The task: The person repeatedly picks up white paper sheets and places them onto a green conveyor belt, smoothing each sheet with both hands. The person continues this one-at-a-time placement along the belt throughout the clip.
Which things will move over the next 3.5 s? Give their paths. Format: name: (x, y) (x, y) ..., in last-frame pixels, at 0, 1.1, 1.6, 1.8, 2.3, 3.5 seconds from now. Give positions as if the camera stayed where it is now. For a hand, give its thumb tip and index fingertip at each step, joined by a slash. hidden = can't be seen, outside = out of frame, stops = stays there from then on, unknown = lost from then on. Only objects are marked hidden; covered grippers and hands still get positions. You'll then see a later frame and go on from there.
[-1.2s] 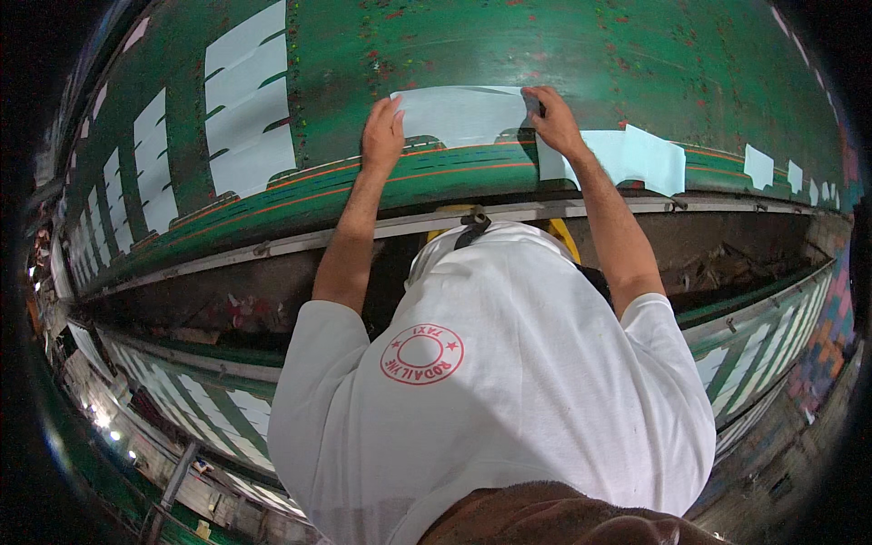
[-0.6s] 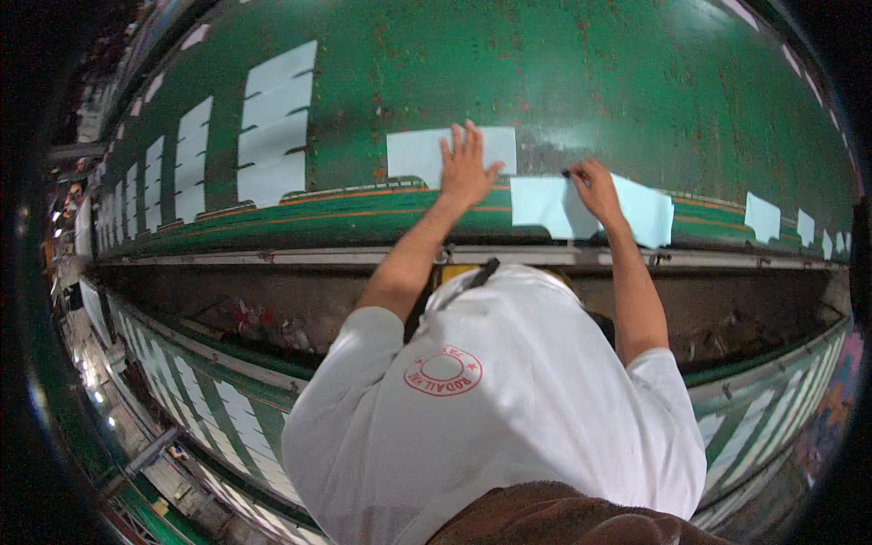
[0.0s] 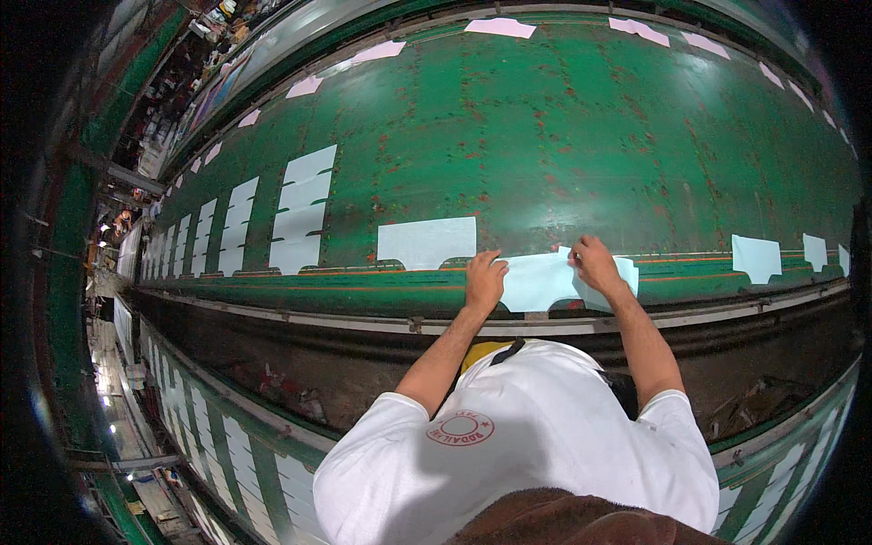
white paper sheet: (541, 279) (493, 292) (417, 254) (416, 248) (424, 272) (435, 203)
left hand: (507, 272)/(506, 264) (474, 273)/(478, 265) (371, 243)/(370, 235) (372, 243)/(373, 241) (381, 266)/(385, 265) (421, 210)/(402, 192)
right hand: (572, 262)/(575, 257) (512, 284)/(495, 294) (485, 261)/(472, 260) (481, 250)/(474, 240) (487, 278)/(482, 262) (486, 214)/(483, 192)

